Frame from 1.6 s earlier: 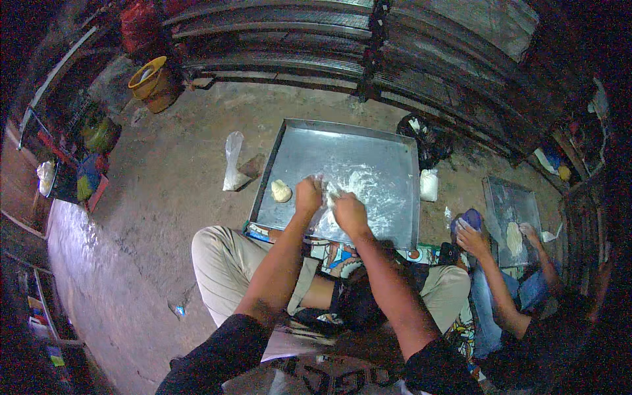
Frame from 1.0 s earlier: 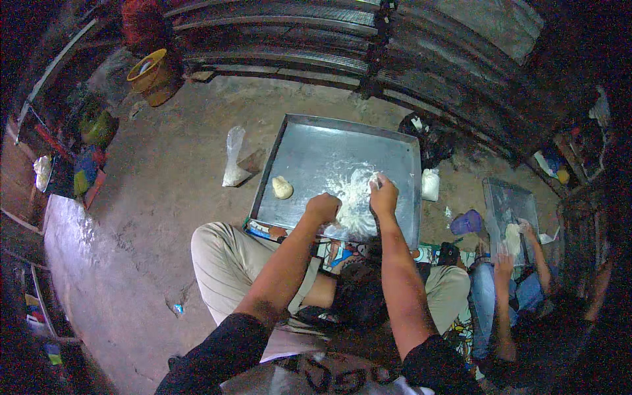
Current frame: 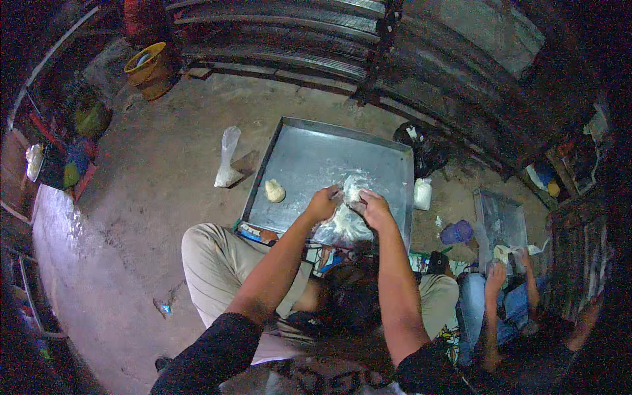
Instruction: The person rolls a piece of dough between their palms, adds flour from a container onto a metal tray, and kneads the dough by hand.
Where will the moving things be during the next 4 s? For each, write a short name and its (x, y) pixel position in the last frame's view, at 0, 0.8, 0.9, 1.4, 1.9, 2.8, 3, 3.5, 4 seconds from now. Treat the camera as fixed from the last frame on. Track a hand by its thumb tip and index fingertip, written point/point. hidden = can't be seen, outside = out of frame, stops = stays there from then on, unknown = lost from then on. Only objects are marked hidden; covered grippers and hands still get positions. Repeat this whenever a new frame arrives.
floury white piece of dough: (352, 196) (338, 191) (332, 191) (336, 194) (337, 198) (340, 196) (343, 199) (351, 195) (329, 200)
left hand: (343, 197)/(339, 189) (334, 197)/(334, 184) (328, 195)/(328, 185) (338, 196)/(337, 190) (334, 197)/(330, 195) (317, 185)/(322, 191) (320, 183)/(326, 188) (326, 186)/(332, 195) (325, 192)/(326, 200)
right hand: (355, 195)/(355, 190) (339, 189)/(334, 195) (333, 192)/(332, 200) (339, 186)/(335, 197) (338, 190)/(340, 189) (344, 179)/(336, 182) (345, 181)/(339, 185) (362, 172)/(349, 189) (323, 207)/(326, 184)

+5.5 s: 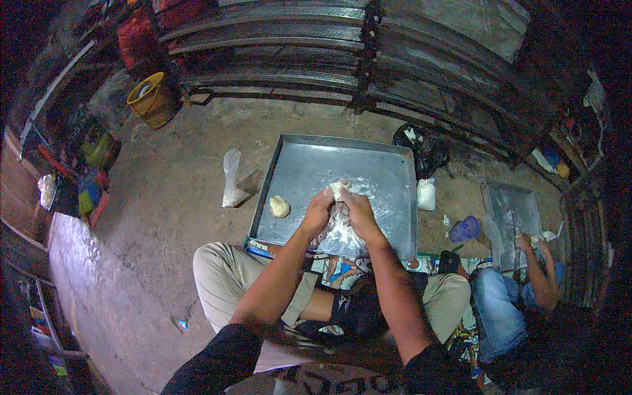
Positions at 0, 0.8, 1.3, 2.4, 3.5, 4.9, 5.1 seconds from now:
floury white piece of dough: (338, 191) (342, 198) (343, 196) (334, 192) (333, 195) (366, 209) (364, 203)
left hand: (334, 192)/(342, 189) (344, 201)/(340, 194) (334, 193)/(343, 196) (332, 189)/(339, 190) (330, 189)/(334, 193) (354, 216)/(349, 205) (352, 203)/(352, 199)
right hand: (341, 192)/(336, 203) (347, 190)/(337, 204) (339, 198)/(347, 207) (339, 201)/(339, 202) (342, 195)/(332, 200) (383, 178)/(372, 197) (380, 180)/(365, 188)

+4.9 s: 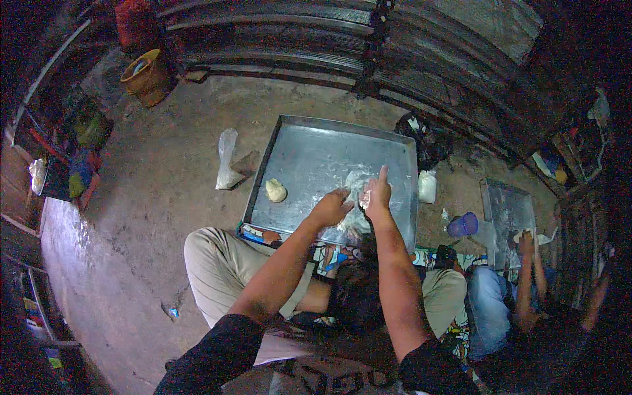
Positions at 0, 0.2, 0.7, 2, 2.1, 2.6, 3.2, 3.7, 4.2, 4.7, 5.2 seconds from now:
floury white piece of dough: (364, 197) (362, 192) (337, 185) (342, 192) (332, 198) (323, 197) (330, 211) (336, 203) (323, 203) (329, 197) (324, 207)
left hand: (351, 205)/(346, 192) (350, 191)/(350, 187) (337, 177)/(333, 190) (332, 174)/(324, 185) (319, 167)/(314, 186) (318, 185)/(312, 187) (316, 223)/(315, 216) (323, 185)/(317, 187) (319, 187)/(311, 190) (316, 189)/(309, 190) (321, 190)/(314, 192)
right hand: (383, 167)/(371, 186) (380, 169)/(364, 177) (349, 186)/(355, 188) (359, 189)/(360, 184) (346, 193)/(348, 188) (330, 207)/(332, 207) (343, 217)/(345, 216) (353, 195)/(353, 186) (332, 214)/(333, 214) (342, 188)/(345, 189) (324, 231)/(331, 227)

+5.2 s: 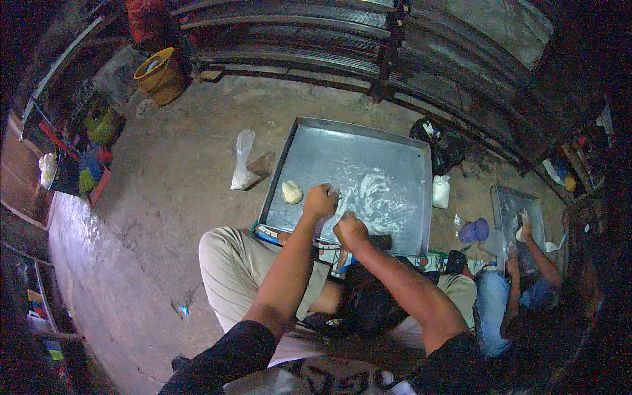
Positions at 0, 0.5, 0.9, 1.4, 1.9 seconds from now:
floury white piece of dough: (340, 208) (365, 190) (356, 193) (368, 194) (358, 194)
left hand: (337, 192)/(331, 194) (356, 192)/(357, 195) (357, 192)/(355, 197) (364, 203)/(367, 187) (358, 198)/(353, 189)
right hand: (339, 233)/(346, 229) (373, 189)/(372, 184) (366, 197)/(366, 188) (367, 194)/(374, 201) (358, 211)/(362, 195)

